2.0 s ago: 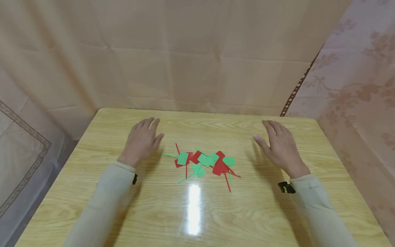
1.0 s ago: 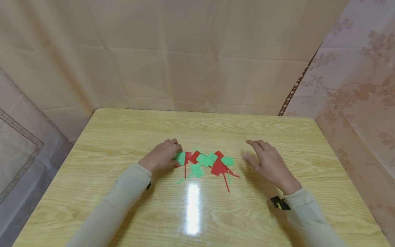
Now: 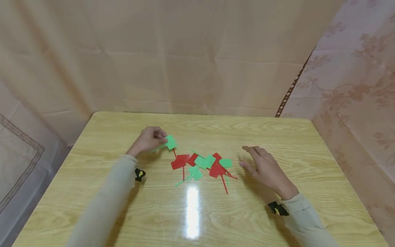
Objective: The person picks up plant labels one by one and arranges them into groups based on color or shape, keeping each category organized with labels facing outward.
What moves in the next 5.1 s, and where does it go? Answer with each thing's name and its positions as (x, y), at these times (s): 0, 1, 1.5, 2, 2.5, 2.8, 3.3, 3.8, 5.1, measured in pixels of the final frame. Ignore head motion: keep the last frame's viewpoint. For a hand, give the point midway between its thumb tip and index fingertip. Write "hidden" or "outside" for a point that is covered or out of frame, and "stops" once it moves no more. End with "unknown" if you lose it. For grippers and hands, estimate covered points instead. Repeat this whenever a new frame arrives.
green plant label: (170, 143) (148, 119) (149, 119) (148, 116) stops
green plant label: (201, 162) (201, 162) (201, 162) (201, 162) (201, 162) (201, 162) (201, 162) (204, 163) (162, 125)
left hand: (168, 139) (139, 119) (151, 122) (154, 123) (155, 123) (174, 131) (200, 165) (203, 165) (158, 127)
right hand: (242, 155) (239, 157) (237, 158) (238, 158) (235, 159) (233, 159) (233, 161) stops

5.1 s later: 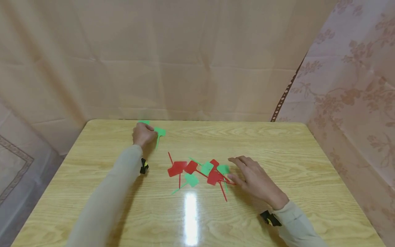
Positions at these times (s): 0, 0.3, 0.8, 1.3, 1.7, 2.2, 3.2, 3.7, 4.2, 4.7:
green plant label: (159, 132) (159, 131) (159, 130) (158, 126) stops
green plant label: (207, 169) (207, 169) (207, 169) (207, 169) (207, 169) (207, 169) (207, 169) (208, 167) (207, 169) (197, 148)
left hand: (155, 133) (153, 131) (163, 140) (161, 133) (160, 131) (161, 131) (205, 160) (209, 168) (208, 166) (195, 145)

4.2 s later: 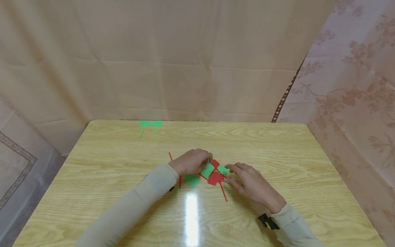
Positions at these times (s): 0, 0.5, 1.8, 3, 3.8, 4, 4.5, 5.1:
green plant label: (207, 169) (197, 148) (171, 130) (170, 124) stops
left hand: (208, 166) (195, 145) (171, 141) (173, 134) (187, 164) (190, 178) (192, 183) (195, 179)

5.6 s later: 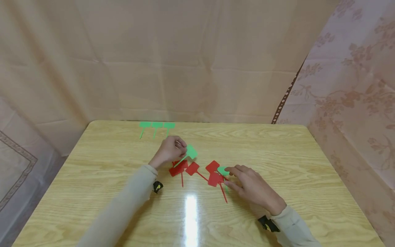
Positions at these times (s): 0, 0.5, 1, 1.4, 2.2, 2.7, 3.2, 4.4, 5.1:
green plant label: (191, 152) (182, 134) (180, 133) (182, 132) (182, 126) stops
left hand: (187, 149) (177, 134) (176, 133) (182, 143) (183, 135) (184, 133) (198, 148) (180, 165) (171, 159)

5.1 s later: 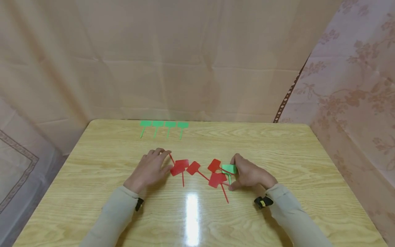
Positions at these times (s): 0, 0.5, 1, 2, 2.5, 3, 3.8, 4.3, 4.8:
green plant label: (229, 169) (229, 167) (233, 166) (238, 158) (217, 142) (202, 136) (197, 131) (194, 129) (194, 126)
left hand: (172, 159) (173, 158) (172, 156) (176, 153) (176, 153) (177, 152) (171, 154) (171, 149) (177, 144)
right hand: (230, 177) (232, 170) (234, 168) (241, 156) (220, 141) (205, 134) (201, 126) (195, 131) (195, 127)

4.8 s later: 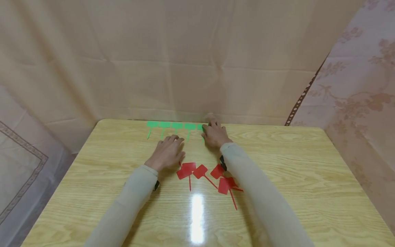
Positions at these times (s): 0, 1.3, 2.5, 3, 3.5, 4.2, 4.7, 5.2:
red plant label: (217, 172) (219, 171) (221, 168) (221, 138) (219, 130) (217, 128) stops
left hand: (185, 146) (195, 139) unknown
right hand: (203, 129) (218, 174) (222, 166) (224, 137) (223, 130) (218, 130) (218, 129) (221, 173)

